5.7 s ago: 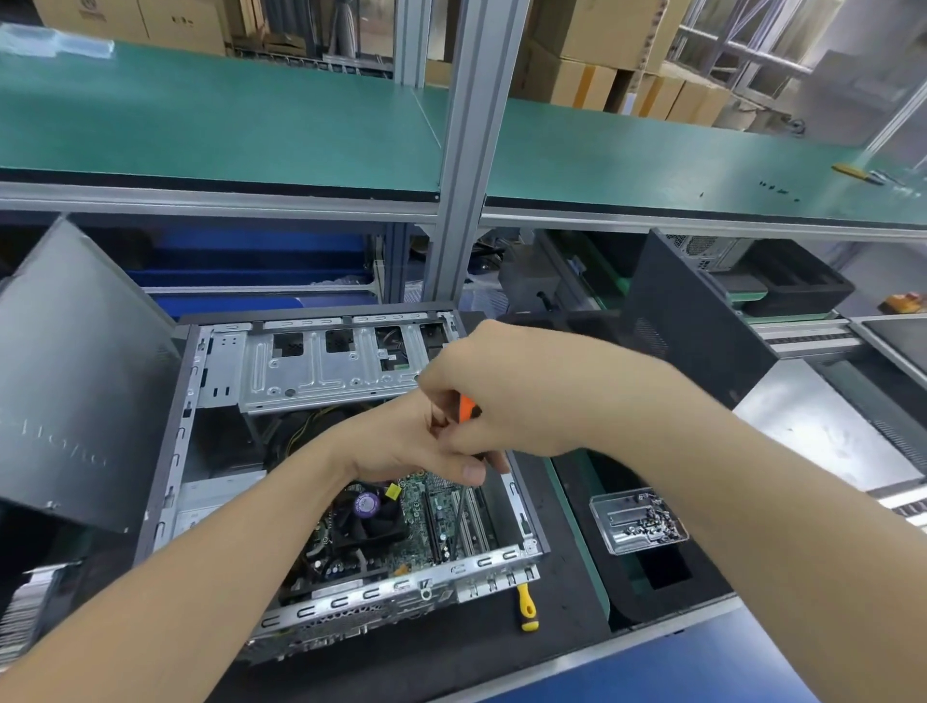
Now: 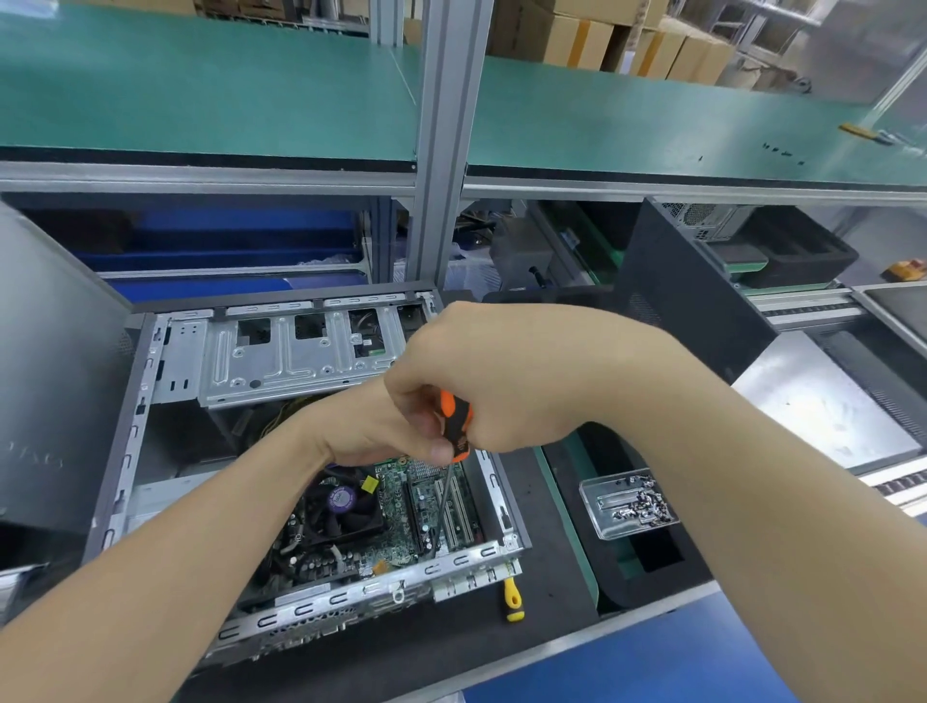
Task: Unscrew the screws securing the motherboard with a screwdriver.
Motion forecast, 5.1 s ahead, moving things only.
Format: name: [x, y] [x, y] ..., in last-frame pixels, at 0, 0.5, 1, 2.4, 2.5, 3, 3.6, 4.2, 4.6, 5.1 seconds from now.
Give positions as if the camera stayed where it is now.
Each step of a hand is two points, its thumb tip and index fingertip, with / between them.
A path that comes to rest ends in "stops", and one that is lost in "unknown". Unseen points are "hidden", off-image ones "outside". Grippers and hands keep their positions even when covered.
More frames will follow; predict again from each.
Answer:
orange and black screwdriver: hidden [451, 425] [452, 439] [444, 319] [453, 306] [478, 260] [425, 366] [426, 370] [423, 378] [424, 378]

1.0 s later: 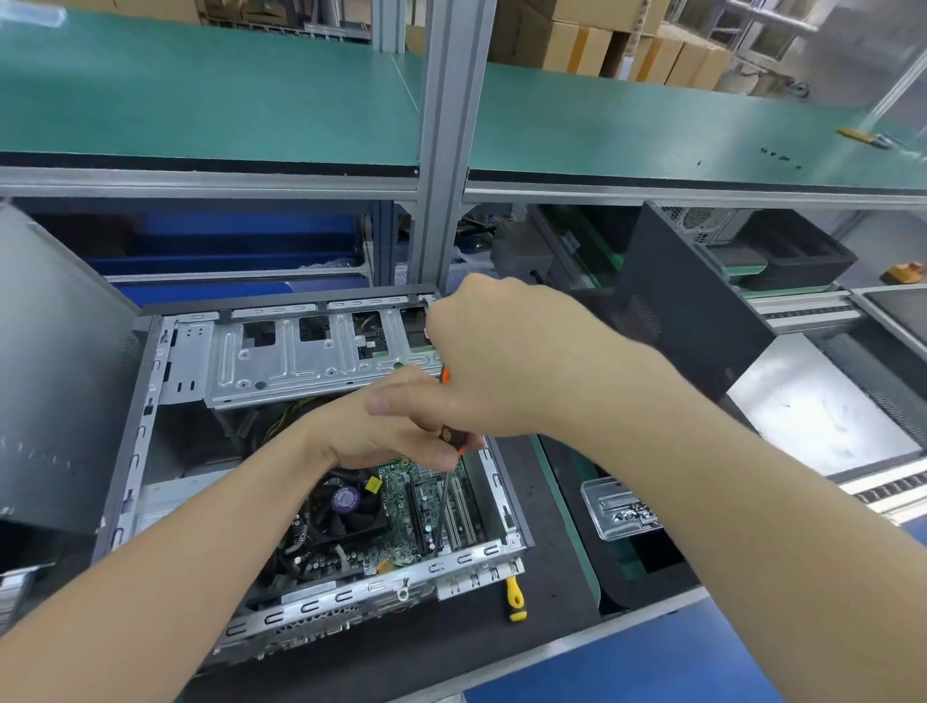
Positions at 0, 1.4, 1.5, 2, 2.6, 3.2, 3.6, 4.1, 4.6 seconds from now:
orange and black screwdriver: [456, 438] [447, 321] [456, 308] [480, 263] [428, 367] [429, 372] [426, 379] stops
left hand: [462, 453]/[458, 440] [420, 501]/[435, 490] [424, 507]/[436, 489] [437, 496]/[425, 491] [425, 448]/[420, 451] [454, 465]/[442, 475] [453, 474]/[433, 481] [453, 474]/[437, 482] [453, 478]/[440, 484]
right hand: [365, 393]/[458, 360] [426, 336]/[433, 346] [433, 320]/[443, 333] [455, 273]/[463, 290] [411, 378]/[422, 382] [415, 383]/[425, 385] [413, 391]/[426, 393] stops

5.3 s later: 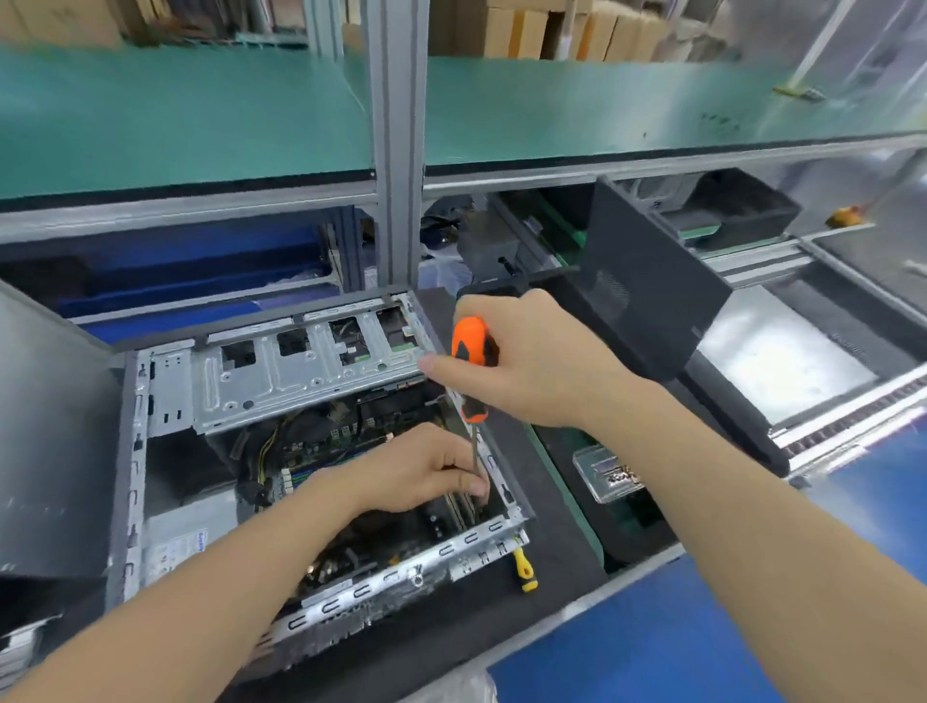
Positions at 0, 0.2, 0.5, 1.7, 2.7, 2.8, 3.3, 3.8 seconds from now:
orange and black screwdriver: [474, 412] [495, 430] [487, 436] [493, 403] hidden hidden hidden hidden
left hand: [489, 484]/[486, 492] [499, 500]/[497, 505] [490, 469]/[466, 457] [515, 456]/[519, 422] [524, 452]/[528, 436] [518, 453]/[522, 446] [539, 441]/[560, 427] [515, 454]/[525, 438]
right hand: [424, 356]/[482, 364] [435, 353]/[511, 358] [457, 423]/[491, 412] [478, 411]/[509, 426] [449, 413]/[519, 411] [443, 426]/[518, 412] [462, 337]/[510, 406] [434, 384]/[501, 425]

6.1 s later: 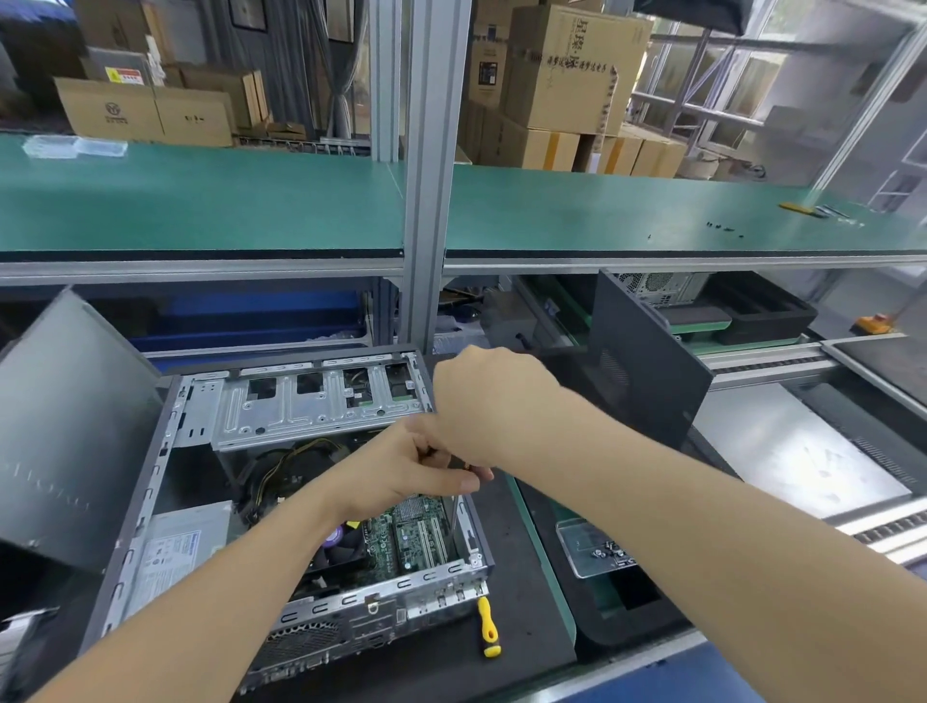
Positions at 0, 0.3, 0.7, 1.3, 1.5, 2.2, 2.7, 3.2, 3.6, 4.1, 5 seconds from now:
orange and black screwdriver: hidden [452, 438] [454, 458] [454, 452] [458, 464] [452, 448] [429, 440] [410, 434] [404, 399] [434, 327] [369, 412]
left hand: [472, 477]/[474, 466] [471, 482]/[480, 464] [475, 489]/[490, 472] [475, 487]/[483, 469] [474, 488]/[491, 462] [460, 487]/[469, 462] [462, 480]/[474, 457] [428, 524]/[431, 521] [399, 512]/[420, 513] [415, 538]/[415, 522] [418, 507]/[400, 521]
right hand: [416, 407]/[466, 403] [439, 454]/[447, 445] [451, 478]/[436, 461] [465, 445]/[453, 461] [472, 450]/[447, 464] [460, 450]/[423, 463] [407, 423]/[433, 409] [395, 449]/[410, 458] [396, 414]/[409, 424] [425, 337]/[428, 352] [367, 430]/[368, 421]

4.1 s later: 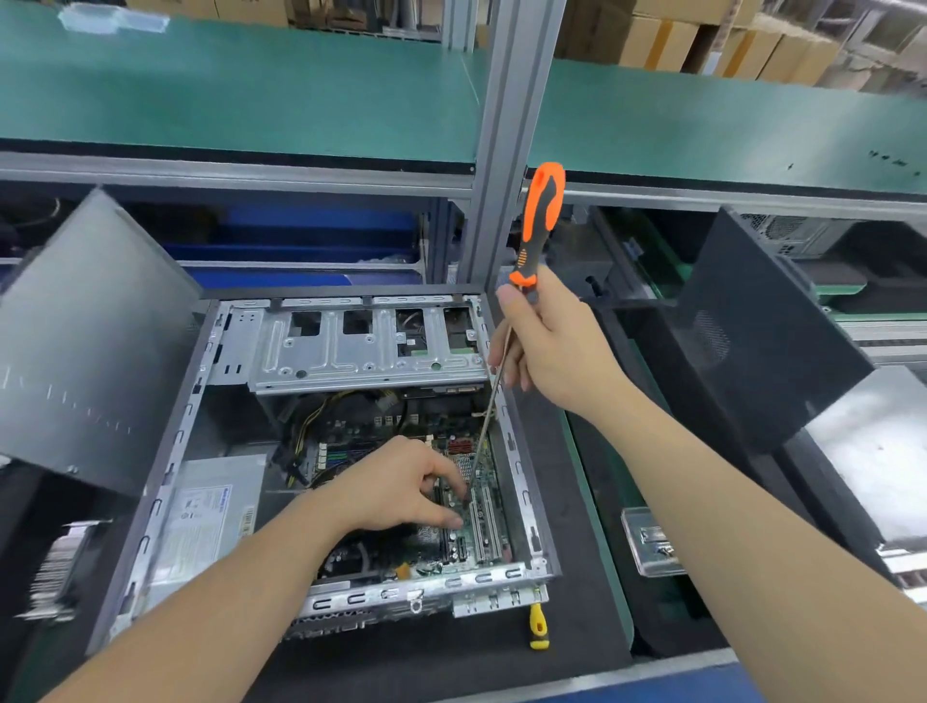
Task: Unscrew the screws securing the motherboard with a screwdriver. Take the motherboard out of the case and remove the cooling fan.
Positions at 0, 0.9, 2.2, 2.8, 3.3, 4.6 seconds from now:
orange and black screwdriver: [524, 277] [427, 375] [482, 285] [522, 234] [601, 203] [541, 501]
left hand: [467, 520]/[468, 500] [472, 484]/[450, 493] [452, 521]/[460, 509] [469, 481]/[462, 478] [398, 422]/[387, 430] [657, 511]/[684, 505]
right hand: [504, 286]/[505, 306] [421, 390]/[423, 379] [469, 298]/[471, 297] [504, 247]/[505, 248] [573, 204]/[583, 195] [664, 478]/[647, 474]

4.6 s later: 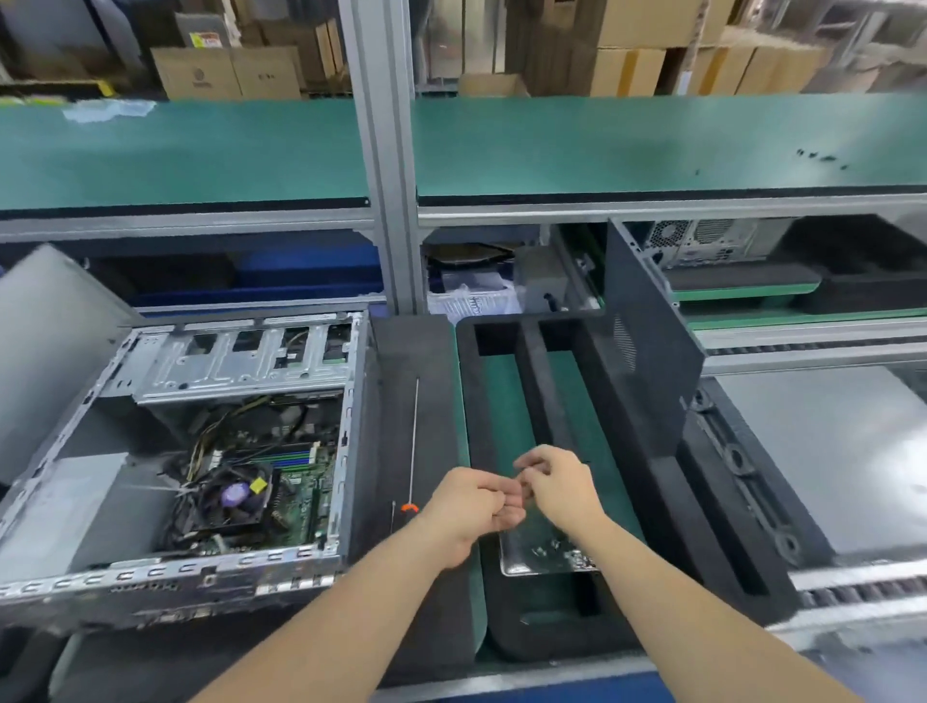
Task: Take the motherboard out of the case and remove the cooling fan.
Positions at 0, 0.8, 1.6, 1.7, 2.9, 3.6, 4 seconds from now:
left hand: [501, 507]/[520, 499] [537, 490]/[553, 506] [240, 443]/[285, 424] [167, 453]/[214, 441] [180, 453]/[202, 441] [232, 463]/[236, 432] [231, 460]/[244, 427]
right hand: [535, 478]/[517, 474] [572, 525]/[560, 533] [304, 407]/[290, 410] [231, 448]/[230, 441] [227, 524]/[240, 432] [236, 503]/[273, 435] [206, 522]/[205, 525]

